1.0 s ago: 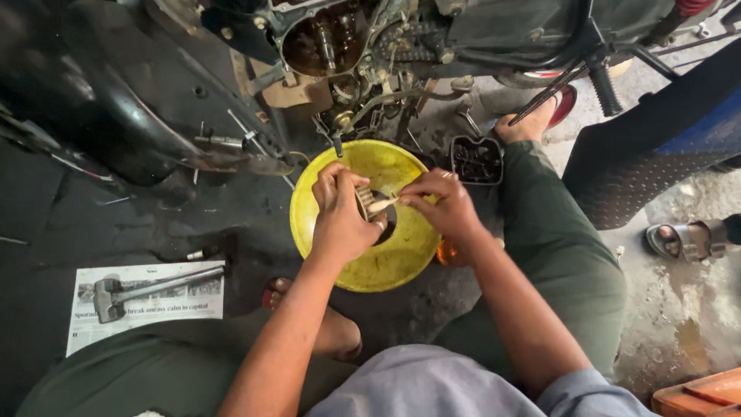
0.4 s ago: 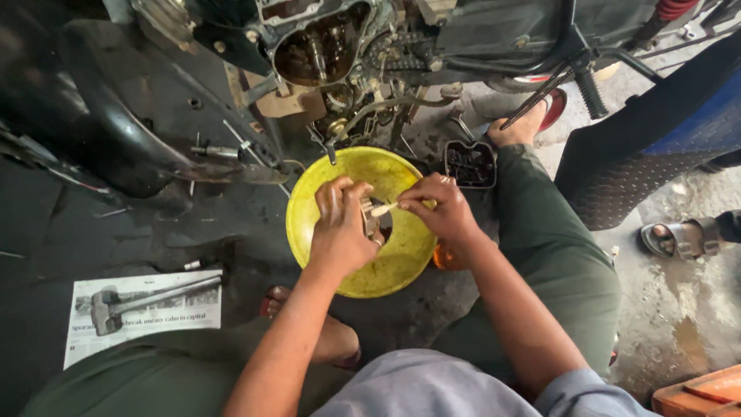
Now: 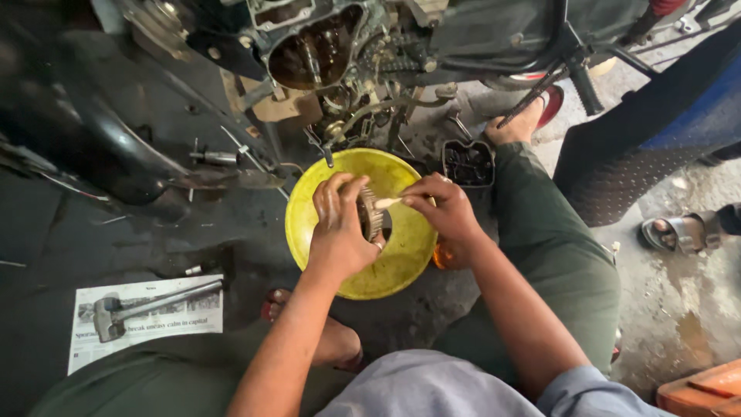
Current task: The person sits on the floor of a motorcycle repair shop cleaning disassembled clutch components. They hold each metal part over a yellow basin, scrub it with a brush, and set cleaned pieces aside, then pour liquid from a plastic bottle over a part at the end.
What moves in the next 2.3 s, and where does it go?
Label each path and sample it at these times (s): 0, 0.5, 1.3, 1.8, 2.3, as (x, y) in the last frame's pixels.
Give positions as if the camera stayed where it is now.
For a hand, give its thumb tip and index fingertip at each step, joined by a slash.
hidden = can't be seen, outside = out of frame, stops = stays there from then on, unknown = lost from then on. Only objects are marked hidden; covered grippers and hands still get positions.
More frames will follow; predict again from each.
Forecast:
ribbed metal clutch hub: (369, 215) (344, 209) (332, 205) (334, 208) (326, 198)
small pale cleaning brush: (397, 200) (385, 247) (357, 210) (359, 205) (397, 235)
left hand: (378, 234)/(363, 181) (351, 215)/(331, 186) (363, 216)/(316, 177) (366, 218)/(309, 172) (351, 202)/(317, 172)
right hand: (406, 204)/(405, 197) (391, 251)/(384, 243) (374, 211)/(378, 205) (364, 220)/(371, 218) (406, 235)/(407, 216)

